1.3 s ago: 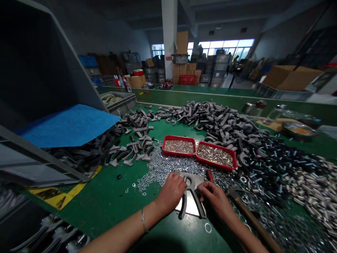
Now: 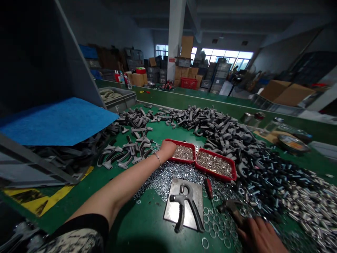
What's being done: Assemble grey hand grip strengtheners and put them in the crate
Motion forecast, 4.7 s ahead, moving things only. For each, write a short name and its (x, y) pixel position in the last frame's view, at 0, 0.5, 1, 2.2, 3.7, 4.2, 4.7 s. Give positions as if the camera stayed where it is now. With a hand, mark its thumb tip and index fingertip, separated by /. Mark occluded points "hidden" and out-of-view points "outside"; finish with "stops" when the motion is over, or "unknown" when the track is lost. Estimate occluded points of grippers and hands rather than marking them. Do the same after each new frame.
grey and black hand grip strengthener: (186, 203) (186, 203) (186, 203) (188, 202) (111, 194) stops
wooden-handled claw hammer: (242, 223) (228, 212) (211, 209) (215, 186) (219, 228) stops
right hand: (239, 229)/(242, 225) (228, 218)/(224, 211) (208, 209)/(206, 208) (207, 191)/(201, 186) (232, 223)/(230, 226) unknown

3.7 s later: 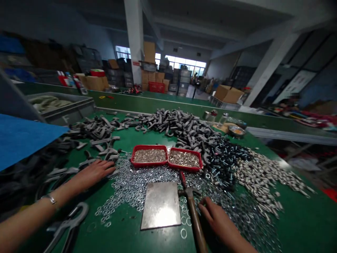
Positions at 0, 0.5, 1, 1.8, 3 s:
grey and black slotted gripper handle: hidden hidden (85, 196) (118, 222) (149, 219)
silver coil spring: hidden hidden (185, 199) (154, 230) (174, 212)
left hand: (106, 171)/(117, 171) (112, 168)/(113, 171) (100, 194)/(106, 187) (117, 228)/(123, 217) (153, 227)/(153, 208)

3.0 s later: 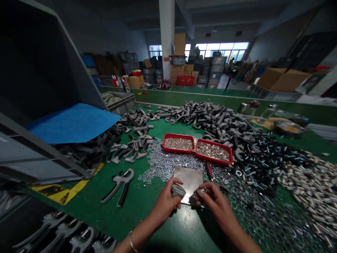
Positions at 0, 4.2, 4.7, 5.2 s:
grey and black slotted gripper handle: (177, 192) (189, 188) (189, 193) (188, 200)
silver coil spring: (200, 192) (184, 173) (184, 179) (185, 185)
black-knobbed adjustment screw: (194, 200) (198, 188) (199, 190) (194, 201)
left hand: (181, 198)/(181, 185) (193, 184)/(191, 179) unknown
right hand: (200, 190)/(201, 190) (206, 193)/(206, 187) (205, 193)/(197, 191) (194, 201)/(189, 207)

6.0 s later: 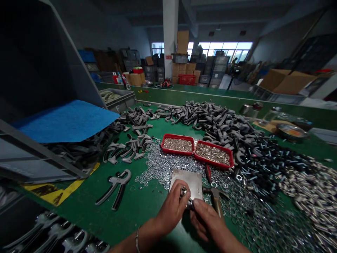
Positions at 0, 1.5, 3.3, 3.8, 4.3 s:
wooden-handled claw hammer: (217, 207) hidden (211, 188) stops
grey and black slotted gripper handle: (186, 202) (185, 187) (187, 194) hidden hidden
grey and black hooked gripper handle: hidden hidden hidden (211, 135) (200, 134)
silver coil spring: (183, 191) (194, 184) (199, 193) hidden hidden
black-knobbed adjustment screw: (192, 205) (200, 191) stops
left hand: (186, 191)/(189, 193) (204, 160)/(207, 160) (188, 198)/(189, 178) (222, 140)/(220, 138) (205, 131)/(203, 129)

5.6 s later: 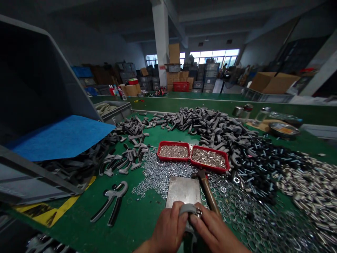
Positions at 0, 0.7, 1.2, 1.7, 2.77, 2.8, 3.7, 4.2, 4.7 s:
wooden-handled claw hammer: (210, 197) (210, 197) (210, 197) (210, 197) (210, 197) (210, 197) (207, 205) (239, 210) hidden
grey and black slotted gripper handle: (192, 233) (183, 206) (183, 206) (183, 204) (186, 203) (186, 203) (185, 205) (178, 200) (179, 198)
grey and black hooked gripper handle: (184, 214) (179, 190) (179, 190) (187, 189) (186, 189) (186, 190) (183, 192) (190, 198) (191, 196)
silver coil spring: (198, 212) (191, 190) (191, 190) (190, 191) (190, 192) (190, 192) (186, 187) (184, 184) (183, 183)
black-knobbed adjustment screw: hidden (194, 207) (194, 207) (194, 207) (194, 209) (194, 210) (193, 211) (173, 189) (173, 190)
left hand: (182, 215)/(186, 212) (192, 164)/(193, 166) (198, 154)/(200, 155) (184, 189)/(183, 192) (186, 204)/(188, 192) (186, 204)/(188, 193) (182, 203)/(179, 180) (170, 193)/(172, 185) (183, 204)/(181, 188)
right hand: (192, 217)/(187, 215) (210, 158)/(208, 160) (207, 155)/(205, 157) (206, 188)/(208, 188) (199, 189)/(200, 188) (200, 190)/(202, 188) (203, 207)/(205, 215) (235, 203)/(237, 206) (205, 178)/(209, 179)

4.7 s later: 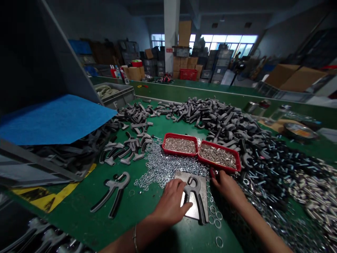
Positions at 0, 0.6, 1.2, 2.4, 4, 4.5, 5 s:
wooden-handled claw hammer: hidden hidden hidden (256, 222) (254, 209) (219, 201) (225, 204)
left hand: (189, 203)/(188, 186) (171, 142)/(172, 144) (182, 160)/(182, 161) (190, 186)/(190, 188) (181, 144)/(179, 139) (176, 142)/(177, 143) (191, 175)/(192, 174)
right hand: (214, 178)/(217, 179) (191, 148)/(191, 153) (189, 147)/(188, 147) (194, 190)/(194, 192) (255, 225)/(251, 217) (219, 204)/(214, 215) (222, 209)/(217, 208)

